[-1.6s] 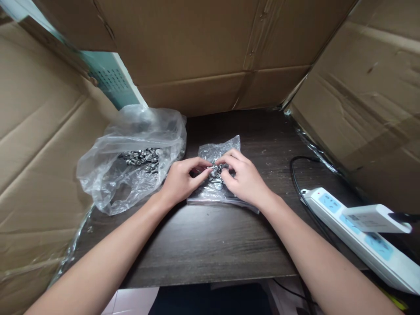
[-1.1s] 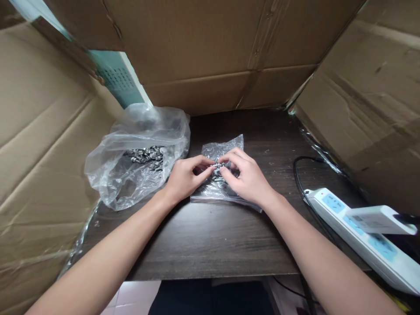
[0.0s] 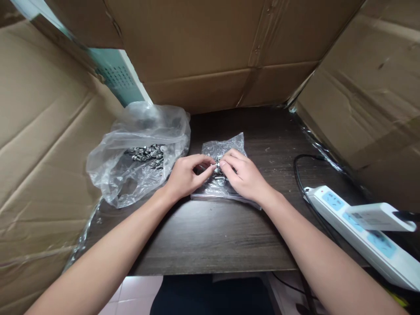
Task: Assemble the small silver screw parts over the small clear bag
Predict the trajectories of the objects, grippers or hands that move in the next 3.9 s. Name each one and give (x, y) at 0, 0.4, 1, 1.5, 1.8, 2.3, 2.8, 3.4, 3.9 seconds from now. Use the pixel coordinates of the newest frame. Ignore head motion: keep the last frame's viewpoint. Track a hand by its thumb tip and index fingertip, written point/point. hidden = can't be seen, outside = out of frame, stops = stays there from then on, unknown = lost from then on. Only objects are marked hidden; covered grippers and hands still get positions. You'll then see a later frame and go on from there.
right hand: (222, 161)/(221, 171) (221, 163)/(220, 171) (221, 164)/(219, 167) (220, 165)/(220, 167) (220, 162)/(220, 170) (221, 161)/(221, 169) (221, 161)/(220, 170) (220, 165)/(219, 166) (220, 167)/(220, 162)

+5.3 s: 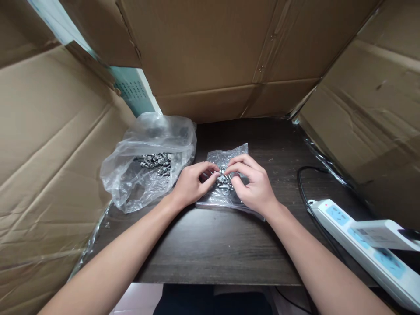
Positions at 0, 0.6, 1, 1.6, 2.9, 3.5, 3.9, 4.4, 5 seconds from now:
right hand: (235, 174)/(225, 176) (228, 174)/(223, 172) (225, 172)/(224, 177) (225, 171)/(226, 181) (226, 171)/(225, 178) (226, 173)/(226, 180) (226, 172)/(226, 182) (227, 172)/(228, 182) (226, 170)/(229, 184)

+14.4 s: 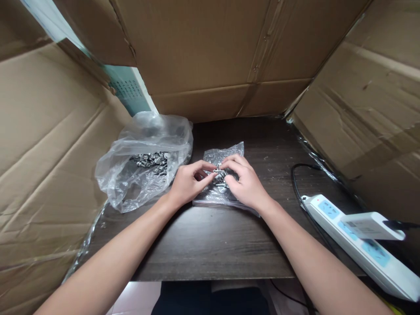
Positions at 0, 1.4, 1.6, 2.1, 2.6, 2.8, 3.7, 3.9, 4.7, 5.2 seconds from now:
right hand: (229, 175)/(220, 173) (220, 169)/(219, 179) stops

